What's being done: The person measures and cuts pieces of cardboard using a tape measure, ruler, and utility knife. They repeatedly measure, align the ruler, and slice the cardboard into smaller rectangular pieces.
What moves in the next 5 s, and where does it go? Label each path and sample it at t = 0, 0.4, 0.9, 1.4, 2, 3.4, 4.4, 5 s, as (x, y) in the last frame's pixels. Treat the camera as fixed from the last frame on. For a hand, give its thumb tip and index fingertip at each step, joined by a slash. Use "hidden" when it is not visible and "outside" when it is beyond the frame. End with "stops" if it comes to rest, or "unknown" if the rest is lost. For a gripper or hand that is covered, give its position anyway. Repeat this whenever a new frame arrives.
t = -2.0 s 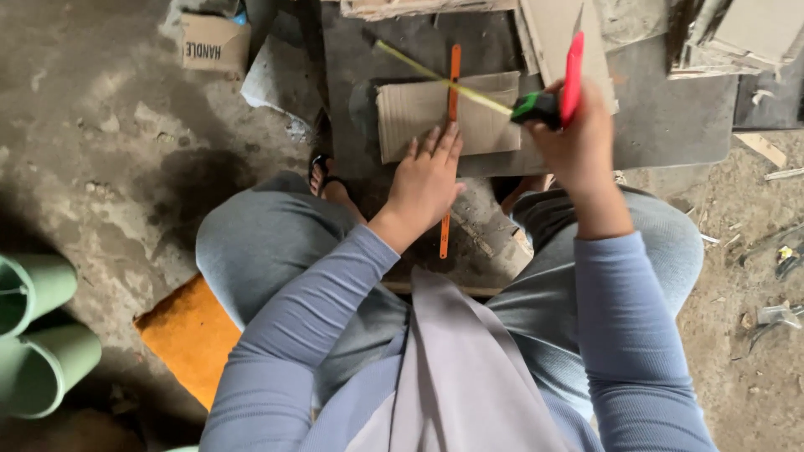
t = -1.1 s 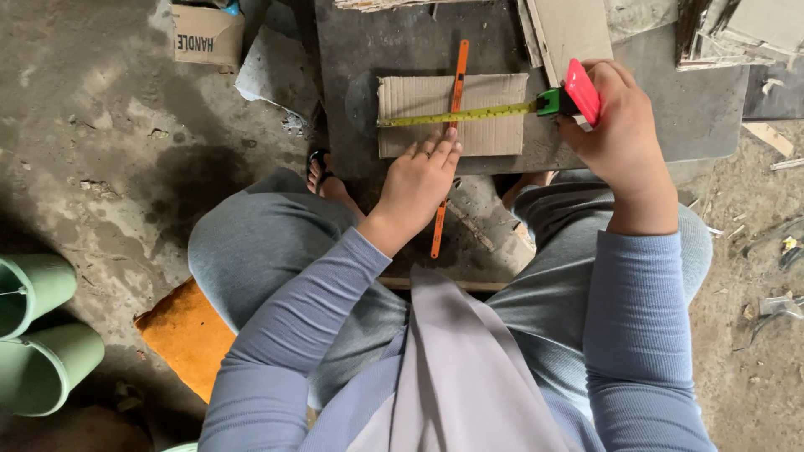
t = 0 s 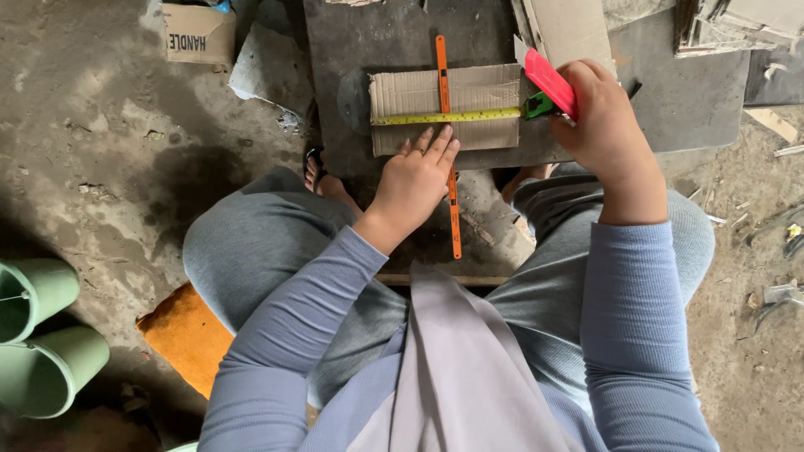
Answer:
red utility knife: (548, 80) (544, 83) (537, 88) (537, 89) (750, 50) (504, 76) (469, 104) (453, 99)
green and black tape measure: (541, 105) (538, 106) (537, 109) (535, 111) (661, 71) (637, 73) stops
left hand: (441, 176)/(455, 142) (444, 190)/(457, 141) (470, 195)/(456, 140) (467, 193)/(457, 140) (452, 170)/(457, 137) (466, 156)/(443, 86) (450, 155)/(444, 87) (445, 146)/(445, 86)
right hand: (570, 120)/(565, 102) (570, 120)/(558, 98) (567, 119)/(556, 102) (568, 121)/(555, 101) (647, 83)/(700, 88) (474, 108)/(486, 123) (481, 129)/(472, 146) (460, 153)/(467, 104)

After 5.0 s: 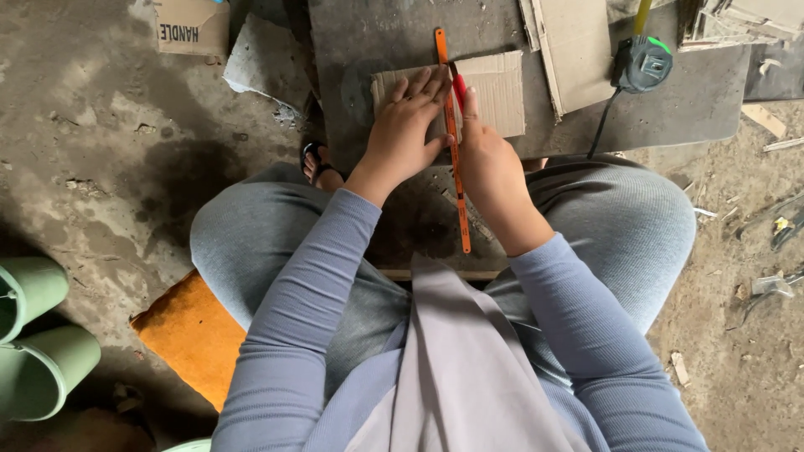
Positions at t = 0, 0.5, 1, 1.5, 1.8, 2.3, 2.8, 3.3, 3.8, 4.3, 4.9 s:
red utility knife: (460, 90) (455, 85) (455, 83) (458, 83) (458, 83) (457, 84) (454, 90) (457, 122) (461, 145) (484, 172) (458, 87)
left hand: (451, 137)/(452, 76) (451, 137)/(447, 72) (452, 139)/(448, 72) (470, 153)/(448, 72) (467, 152)/(449, 73) (456, 152)/(446, 72) (451, 150)/(443, 74) (452, 150)/(443, 76) (453, 148)/(445, 76) (452, 151)/(445, 75) (444, 137)/(445, 72)
right hand: (466, 145)/(474, 95) (457, 146)/(465, 96) (462, 145)/(467, 92) (475, 148)/(472, 89) (472, 147)/(470, 89) (460, 151)/(470, 89) (456, 150)/(465, 96) (474, 181)/(466, 128) (484, 208)/(470, 153) (498, 216)/(497, 168) (464, 136)/(474, 86)

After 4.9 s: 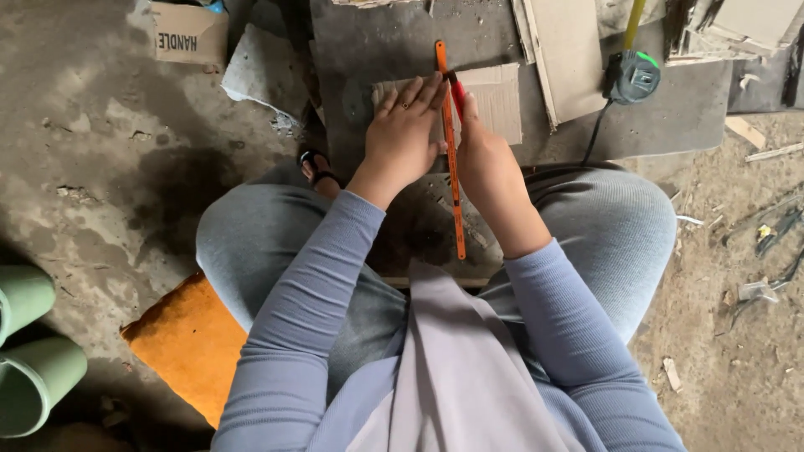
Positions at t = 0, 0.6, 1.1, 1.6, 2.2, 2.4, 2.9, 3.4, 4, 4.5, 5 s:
orange saw-blade ruler: (451, 149) (451, 151) (452, 154) (451, 152) (452, 155) (452, 154) (453, 147) (452, 149) (455, 150) (406, 123) (408, 124)
red utility knife: (459, 97) (462, 168) (463, 98) (457, 119) (474, 178) (496, 142) (482, 58) (504, 46) (595, 37) (556, 35) (475, 79)
brown cardboard rectangle: (446, 110) (446, 116) (450, 116) (445, 117) (446, 124) (447, 122) (455, 107) (415, 108) (417, 109) (367, 90) (357, 93)
small cardboard square: hidden hidden hidden hidden hidden hidden hidden (487, 115) (530, 113) (507, 109) (464, 168)
left hand: (444, 145)/(445, 83) (448, 146)/(445, 86) (447, 151)/(444, 91) (445, 150)/(442, 91) (447, 146)/(445, 87) (446, 145)/(444, 86) (447, 145)/(446, 84) (447, 142)/(445, 88) (474, 156)/(448, 84) (421, 119)/(369, 49) (416, 114)/(379, 48)
right hand: (464, 144)/(473, 96) (478, 225)/(474, 175) (473, 144)/(475, 95) (468, 171)/(468, 118) (497, 216)/(494, 168) (522, 156)/(527, 173) (490, 97)/(513, 86) (510, 94)/(511, 85) (562, 91)/(587, 94) (536, 79)/(558, 87) (482, 131)/(494, 129)

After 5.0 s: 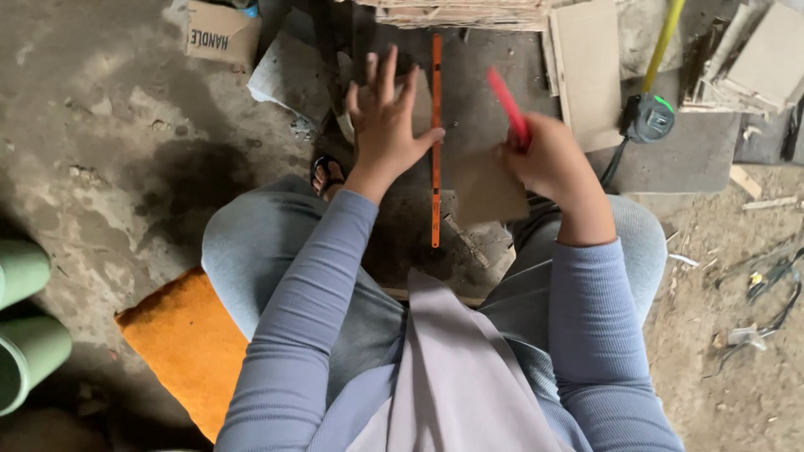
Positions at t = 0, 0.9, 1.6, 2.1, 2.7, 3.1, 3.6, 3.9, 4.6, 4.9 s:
orange saw-blade ruler: (436, 141) (443, 141) (341, 125) (327, 86) (346, 92) (347, 108) (473, 88) (563, 94) (542, 62) (525, 78)
red utility knife: (507, 105) (506, 144) (501, 100) (454, 76) (412, 55) (494, 129) (692, 100) outside (634, 53) (598, 57)
brown cardboard rectangle: (397, 107) (392, 112) (392, 112) (392, 112) (359, 127) (415, 156) (598, 82) outside (790, 51) (790, 51)
small cardboard square: (489, 187) (464, 222) (461, 162) (429, 136) (389, 121) (414, 140) (582, 75) outside (785, 54) (785, 54)
long cardboard strip: (588, 75) (588, 75) (588, 75) (588, 75) (588, 75) (588, 75) (588, 75) (588, 75) (588, 75) (585, 52)
left hand: (444, 132)/(418, 67) (461, 153)/(436, 162) (344, 133)/(352, 142) (345, 101)/(331, 97) (369, 125)/(345, 104) (379, 146)/(377, 154) (481, 146)/(480, 123) (544, 144)/(549, 135) (530, 120)/(536, 108) (503, 127)/(512, 130)
right hand: (509, 155)/(522, 154) (478, 193)/(500, 193) (489, 139)/(498, 137) (450, 114)/(453, 106) (412, 88)/(420, 80) (437, 141)/(470, 151) (611, 121)/(625, 130) outside (605, 104)/(638, 98) (566, 119)/(611, 101)

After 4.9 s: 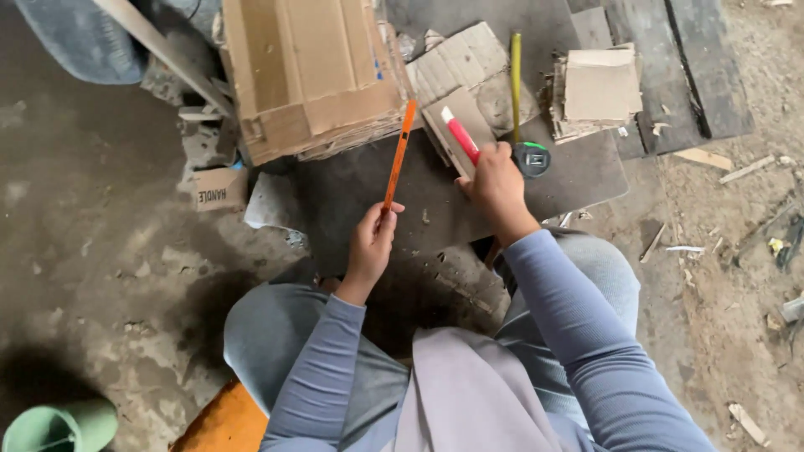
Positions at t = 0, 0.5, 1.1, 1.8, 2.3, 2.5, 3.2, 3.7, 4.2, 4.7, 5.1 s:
orange saw-blade ruler: (394, 176) (330, 208) (301, 228) (340, 220) (397, 215) stops
red utility knife: (461, 136) (451, 149) (458, 144) (427, 162) (560, 305) (505, 192) (528, 123) (591, 175) (467, 181) (458, 178) (464, 174)
green and black tape measure: (533, 159) (533, 159) (533, 159) (533, 159) (533, 159) (533, 159) (523, 159) (569, 216) (460, 214) (457, 201) (461, 196)
long cardboard strip: (460, 131) (453, 161) (466, 146) (409, 209) stops
left hand: (391, 213)/(402, 212) (327, 232)/(346, 234) (308, 252)/(322, 242) (364, 247)/(360, 226) (408, 235)/(385, 192) (410, 234)/(383, 184) (408, 241)/(401, 196) (418, 254)/(403, 216) (437, 271)/(415, 225) stops
right hand: (459, 184)/(486, 161) (437, 194)/(472, 175) (448, 196)/(481, 169) (432, 198)/(435, 181) (441, 262)/(446, 245) (468, 233)/(461, 246) (508, 178)/(547, 146) (578, 241)/(580, 215) (467, 240)/(441, 198) (470, 227)/(439, 187) (480, 217)/(463, 181)

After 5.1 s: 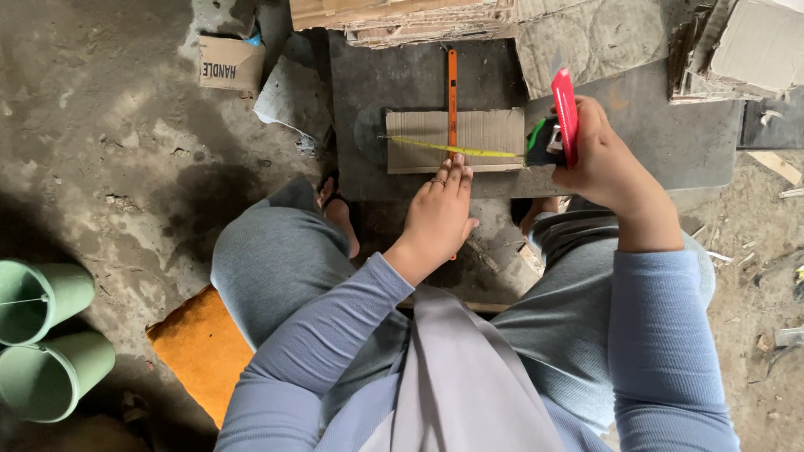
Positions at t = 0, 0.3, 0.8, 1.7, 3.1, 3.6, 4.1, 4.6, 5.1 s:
red utility knife: (565, 114) (568, 112) (584, 115) (596, 120) (590, 118) (607, 114) (681, 73) (527, 135) (472, 153)
green and black tape measure: (545, 142) (545, 143) (551, 136) (552, 136) (558, 139) (560, 137) (612, 102) (617, 106) (617, 106)
left hand: (476, 223)/(468, 168) (476, 222)/(467, 167) (474, 222)/(466, 171) (473, 219)/(466, 170) (475, 217)/(467, 168) (475, 216)/(467, 167) (475, 211)/(468, 165) (451, 165)/(447, 125) (461, 175)/(456, 100)
right hand: (566, 175)/(561, 122) (556, 170)/(581, 140) (553, 165)/(564, 119) (568, 157)/(563, 115) (590, 154)/(586, 141) (583, 146)/(576, 135) (613, 115)/(650, 109) (510, 171)/(528, 136) (465, 186)/(486, 143)

